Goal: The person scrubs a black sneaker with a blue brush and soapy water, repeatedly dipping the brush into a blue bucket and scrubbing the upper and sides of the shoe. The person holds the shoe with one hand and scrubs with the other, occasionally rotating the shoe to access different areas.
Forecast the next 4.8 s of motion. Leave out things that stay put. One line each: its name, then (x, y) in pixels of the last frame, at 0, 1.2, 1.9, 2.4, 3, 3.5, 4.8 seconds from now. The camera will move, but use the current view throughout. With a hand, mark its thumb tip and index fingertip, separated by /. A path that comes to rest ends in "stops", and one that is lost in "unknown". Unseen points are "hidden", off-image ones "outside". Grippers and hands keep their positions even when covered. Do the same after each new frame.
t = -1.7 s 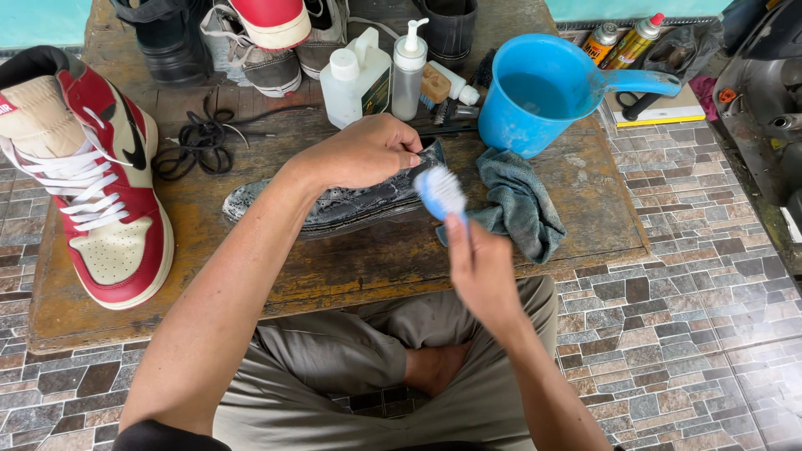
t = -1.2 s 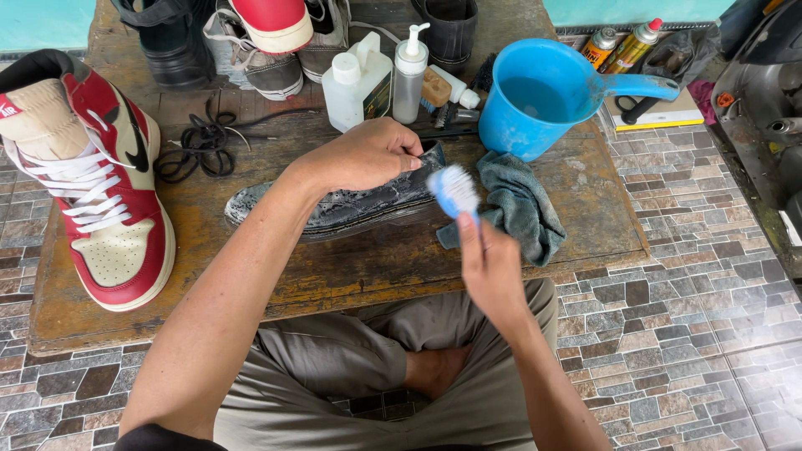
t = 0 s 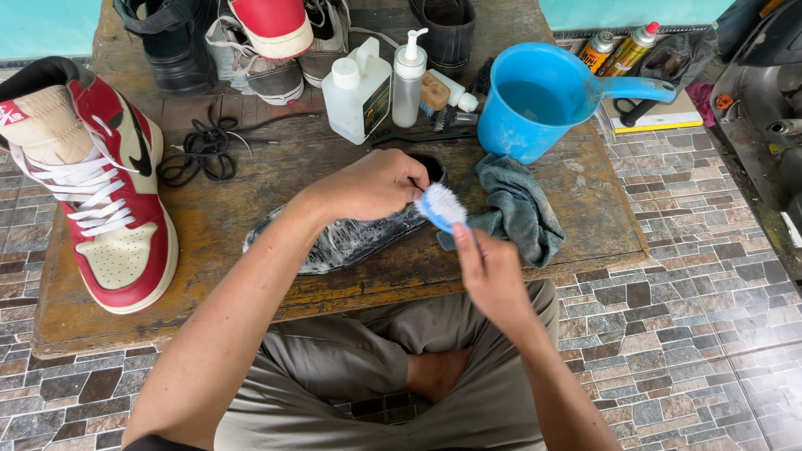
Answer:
soapy black shoe: (348, 233) (352, 231) (341, 246) (344, 247) (341, 251) (347, 249) (360, 230)
blue scrub brush with white bristles: (456, 224) (471, 238) (423, 266) (439, 258) (476, 238) (504, 215) (479, 249)
left hand: (419, 191)/(428, 202) (388, 194)/(401, 188) (395, 199)/(383, 223) (390, 202)/(383, 225) (388, 204)/(380, 228) (389, 204)/(389, 221) (376, 177)/(379, 203)
right hand: (453, 234)/(460, 275) (483, 240)/(470, 288) (422, 267)/(447, 287) (436, 265)/(462, 276) (469, 241)/(486, 269) (509, 210)/(504, 256) (486, 247)/(478, 292)

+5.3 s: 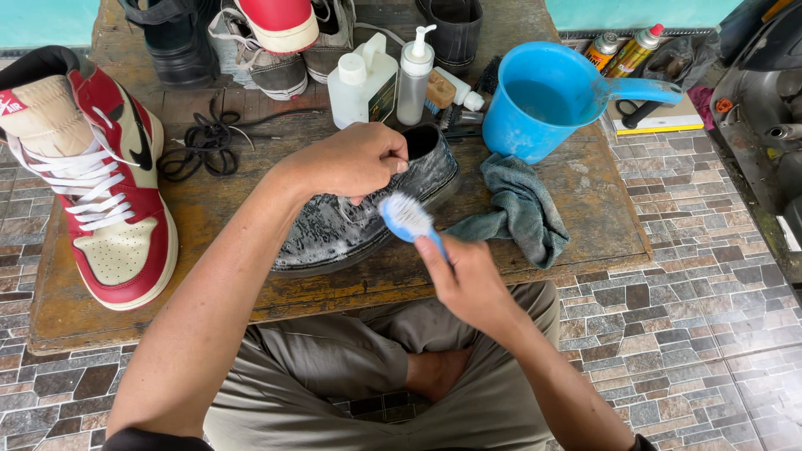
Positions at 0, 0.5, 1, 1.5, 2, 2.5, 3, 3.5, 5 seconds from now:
soapy black shoe: (361, 215) (356, 200) (355, 197) (358, 196) (356, 198) (353, 208) (360, 201) (360, 199) (354, 192)
blue scrub brush with white bristles: (429, 236) (440, 219) (444, 203) (455, 196) (428, 221) (419, 225) (431, 214) (476, 196) (448, 217)
left hand: (396, 158)/(394, 183) (387, 146)/(389, 163) (385, 148)/(391, 163) (386, 151)/(396, 165) (385, 149)/(394, 163) (390, 159)/(399, 173) (388, 155)/(398, 170) (387, 152)/(400, 166) (380, 142)/(391, 154)
right hand: (432, 233)/(444, 271) (442, 213)/(442, 258) (439, 208)/(444, 258) (434, 217)/(447, 264) (418, 228)/(442, 270) (417, 225)/(442, 270) (444, 206)/(449, 258) (480, 183)/(474, 225) (460, 209)/(458, 261)

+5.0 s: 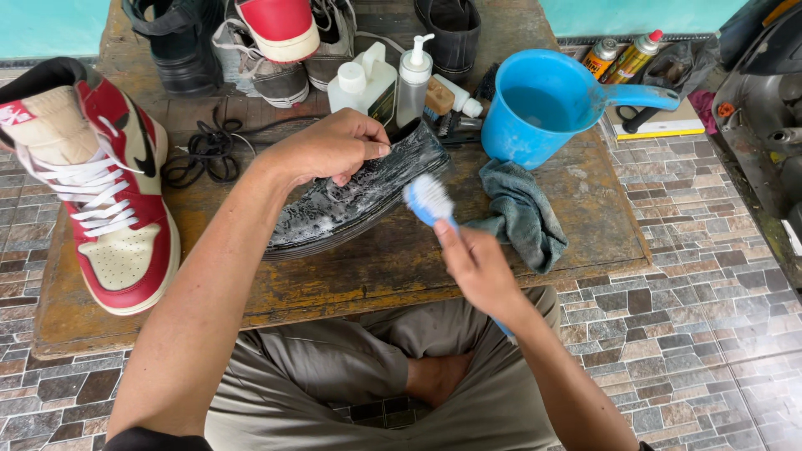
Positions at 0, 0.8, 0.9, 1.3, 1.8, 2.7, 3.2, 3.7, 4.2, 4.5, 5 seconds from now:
blue scrub brush with white bristles: (446, 222) (572, 141) (596, 112) (569, 87) (565, 90) (593, 92) (598, 98) (458, 212) (466, 192) (463, 201) (448, 206)
left hand: (379, 148)/(390, 160) (385, 148)/(394, 163) (384, 149)/(384, 165) (421, 172)/(405, 151) (419, 176)/(408, 145) (405, 163)/(398, 133) (405, 163)/(395, 134) (411, 160)/(389, 135) stops
right hand: (457, 213)/(456, 265) (558, 156)/(573, 151) (588, 125)/(591, 129) (562, 88)/(564, 78) (553, 98)/(564, 93) (581, 111)/(585, 88) (579, 120)/(591, 111) (456, 220)/(451, 237) (457, 200)/(453, 223) (463, 202)/(461, 230) (446, 206)/(444, 233)

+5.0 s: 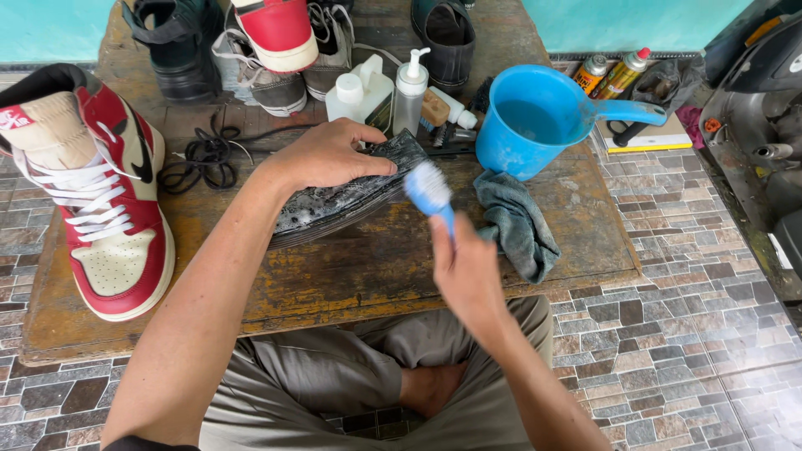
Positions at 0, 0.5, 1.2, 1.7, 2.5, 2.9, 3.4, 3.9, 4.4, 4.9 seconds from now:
soapy black shoe: (346, 198) (348, 201) (349, 203) (351, 203) (352, 207) (352, 208) (354, 233) (368, 256) (356, 227) (354, 220)
blue scrub brush with white bristles: (442, 214) (428, 228) (381, 266) (380, 272) (402, 259) (443, 228) (444, 264) (482, 266) (499, 258) (456, 271)
left hand: (407, 166)/(384, 142) (400, 171)/(379, 172) (397, 177)/(355, 172) (396, 178)/(371, 179) (398, 183)/(374, 187) (394, 180)/(371, 185) (404, 199)/(380, 202) (387, 203)/(351, 230) (312, 164)/(313, 185) (329, 167)/(327, 178)
right hand: (441, 214)/(439, 242) (423, 240)/(424, 249) (367, 288)/(384, 296) (370, 286)/(383, 295) (395, 270)/(401, 291) (435, 235)/(436, 266) (435, 270)/(438, 304) (478, 268)/(474, 308) (497, 261)/(491, 301) (447, 282)/(462, 310)

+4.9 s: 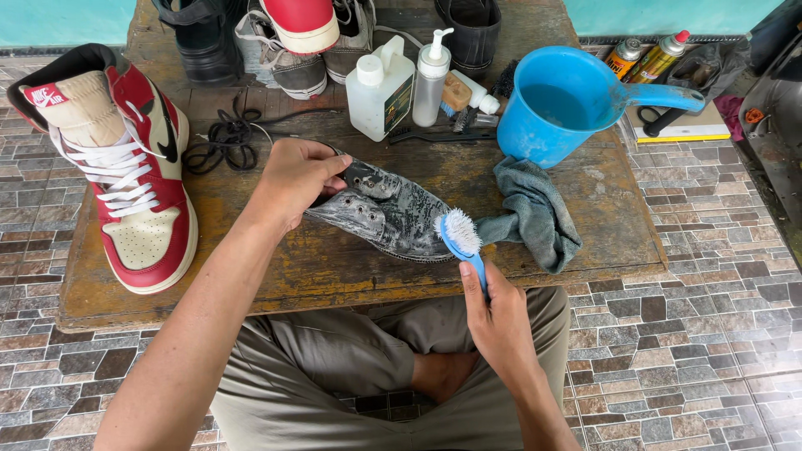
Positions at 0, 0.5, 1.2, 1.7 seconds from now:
blue scrub brush with white bristles: (475, 261) (473, 257) (505, 229) (427, 217)
left hand: (350, 153)/(348, 164) (383, 156)/(375, 189) (359, 193)/(346, 223) (343, 225)/(370, 229)
right hand: (465, 271)/(479, 300) (463, 266)/(476, 297) (509, 230)/(498, 270) (424, 222)/(430, 260)

